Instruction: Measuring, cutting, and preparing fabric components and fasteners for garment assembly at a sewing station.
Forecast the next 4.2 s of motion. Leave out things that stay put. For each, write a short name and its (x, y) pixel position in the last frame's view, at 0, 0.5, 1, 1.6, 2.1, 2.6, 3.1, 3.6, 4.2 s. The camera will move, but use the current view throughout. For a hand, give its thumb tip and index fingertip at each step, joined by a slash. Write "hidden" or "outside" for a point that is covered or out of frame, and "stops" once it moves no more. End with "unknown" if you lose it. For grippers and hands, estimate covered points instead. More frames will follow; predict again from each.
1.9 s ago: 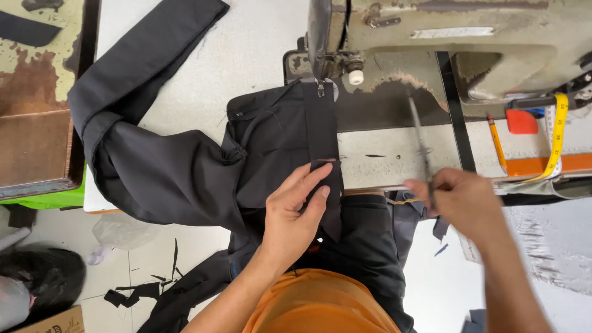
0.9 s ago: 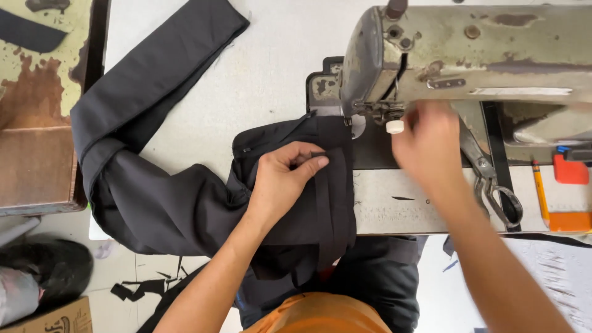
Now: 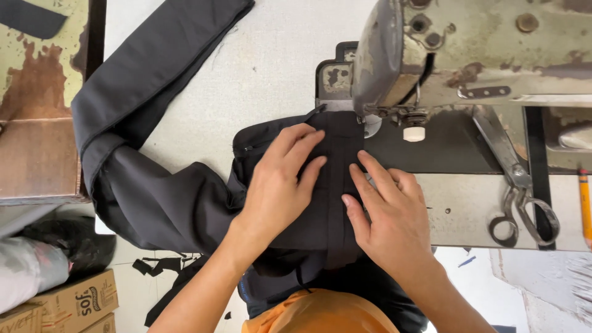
dark gray trousers: (236, 194) (231, 189) (238, 194) (235, 189) (238, 180) (237, 183) (236, 187) (242, 199) (246, 199)
left hand: (321, 157)/(322, 131) (315, 167)/(316, 152) (344, 185)/(350, 163) (345, 183)/(352, 155) (350, 166)/(351, 136) (351, 169)/(352, 140) (349, 175)/(351, 146) (349, 206)/(349, 171) (355, 211)/(351, 176)
right hand: (346, 194)/(352, 168) (343, 200)/(350, 175) (343, 200)/(352, 174) (347, 193)/(353, 165) (397, 103)/(392, 90) (405, 116)/(411, 109) outside (352, 284)/(363, 296) (380, 271)/(379, 263)

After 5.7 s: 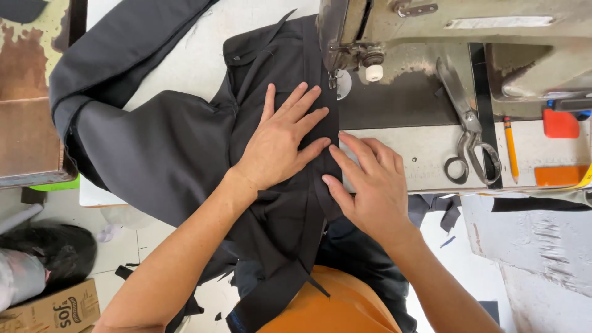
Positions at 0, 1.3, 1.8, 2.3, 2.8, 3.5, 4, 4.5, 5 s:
dark gray trousers: (227, 134) (219, 89) (218, 102) (216, 128) (217, 121) (198, 129) (213, 123) (212, 121) (215, 115)
metal tailor's scissors: (470, 118) (470, 118) (470, 118) (470, 118) (469, 122) (362, 188) (335, 183) (330, 172) (336, 170)
left hand: (329, 140)/(326, 110) (283, 114)/(261, 113) (263, 124)/(237, 94) (309, 125)/(314, 111) (292, 118)/(292, 125) (240, 86)/(254, 95) (290, 108)/(290, 115) (282, 96)/(286, 98) (288, 88)/(286, 103)
right hand: (325, 175)/(332, 147) (318, 220)/(327, 240) (320, 230)/(315, 232) (357, 212)/(355, 220) (462, 172)/(473, 146) (398, 217)/(362, 190) (376, 201)/(340, 205) (360, 197)/(331, 180) (370, 191)/(338, 176)

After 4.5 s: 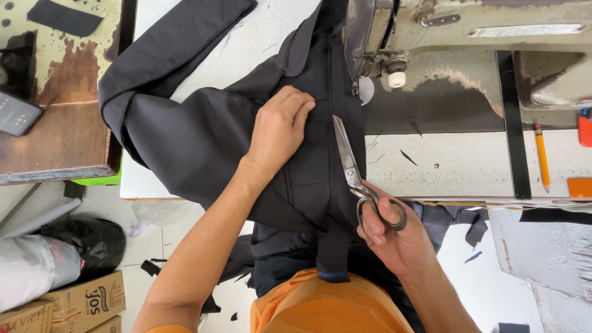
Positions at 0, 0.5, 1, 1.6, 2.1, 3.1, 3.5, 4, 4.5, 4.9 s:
dark gray trousers: (242, 125) (245, 120) (246, 120) (247, 129) (241, 134) (256, 131) (252, 130) (247, 124) (245, 110) (246, 92)
metal tailor's scissors: (352, 175) (359, 173) (352, 155) (476, 157) (510, 146) stops
left hand: (309, 102)/(312, 104) (314, 95)/(312, 109) (320, 96)/(318, 100) (268, 236)/(255, 244) (312, 178)/(329, 160) (331, 173)/(349, 169) (331, 176)/(351, 170) (348, 172)/(347, 135) (347, 161)/(346, 121) (348, 134)/(346, 95)
right hand: (382, 200)/(353, 184) (392, 195)/(360, 179) (387, 176)/(354, 161) (469, 198)/(482, 160) (360, 226)/(359, 211) (367, 196)/(367, 181) (373, 186)/(368, 165) (368, 202)/(352, 177) (362, 191)/(350, 160) (361, 164)/(351, 135)

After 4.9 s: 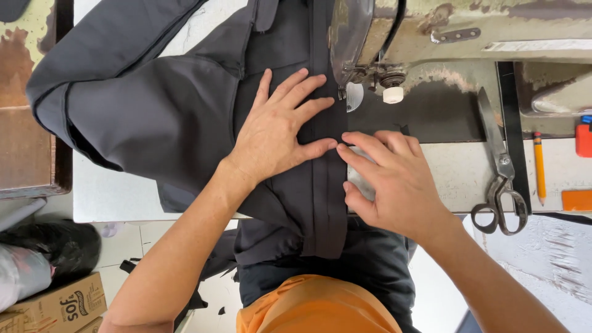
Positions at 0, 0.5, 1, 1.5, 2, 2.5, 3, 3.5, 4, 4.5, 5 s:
dark gray trousers: (213, 102) (215, 82) (221, 108) (224, 119) (223, 119) (226, 130) (229, 127) (228, 111) (212, 95) (206, 70) (202, 62)
left hand: (333, 146)/(330, 102) (336, 110)/(332, 67) (339, 216)/(341, 188) (338, 263)/(341, 216) (343, 255)/(342, 224) (291, 274)/(320, 254) (330, 283)/(352, 260) (313, 243)/(342, 229) (336, 166)/(334, 132) (337, 133)/(333, 99) (322, 113)/(320, 86)
right hand: (348, 183)/(337, 150) (373, 151)/(366, 122) (416, 183)/(421, 156) (361, 197)/(364, 203) (363, 195)/(364, 203) (352, 206)/(353, 209) (369, 258)/(363, 247) (341, 212)/(345, 180) (336, 205)/(340, 171) (335, 173)/(342, 137) (325, 234)/(324, 204)

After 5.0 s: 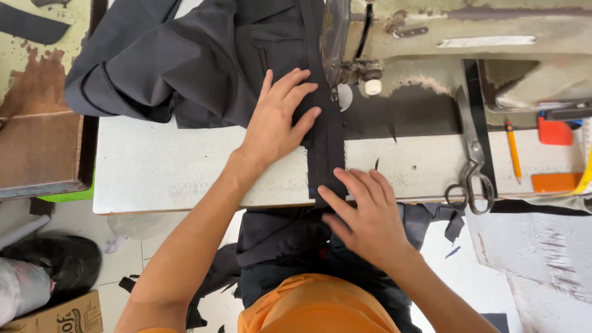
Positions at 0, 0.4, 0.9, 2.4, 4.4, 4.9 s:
dark gray trousers: (217, 69) (216, 73) (223, 75) (221, 58) (213, 36) (212, 29)
left hand: (317, 112)/(315, 89) (321, 139)/(324, 125) (311, 131)/(318, 120) (325, 143)/(322, 100) (328, 121)/(317, 71) (327, 117)/(316, 68)
right hand: (322, 219)/(320, 189) (403, 157)/(385, 158) (341, 210)/(330, 198) (329, 186)/(331, 156) unknown

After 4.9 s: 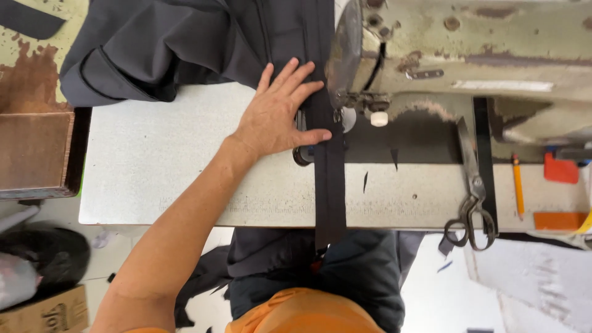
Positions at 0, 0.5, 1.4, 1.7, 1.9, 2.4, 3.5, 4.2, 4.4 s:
dark gray trousers: (213, 42) (196, 33) (147, 112) (152, 124) (166, 121) (180, 121) (179, 120) (183, 118) (175, 119)
metal tailor's scissors: (475, 185) (480, 190) (296, 244) (333, 252) (330, 236) (314, 219) (314, 215) (322, 220) (342, 214)
left hand: (329, 138)/(320, 85) (294, 120)/(287, 68) (263, 209)/(248, 157) (263, 232)/(253, 168) (265, 242)/(261, 176) (265, 242)/(260, 173) (268, 245)/(264, 173) stops

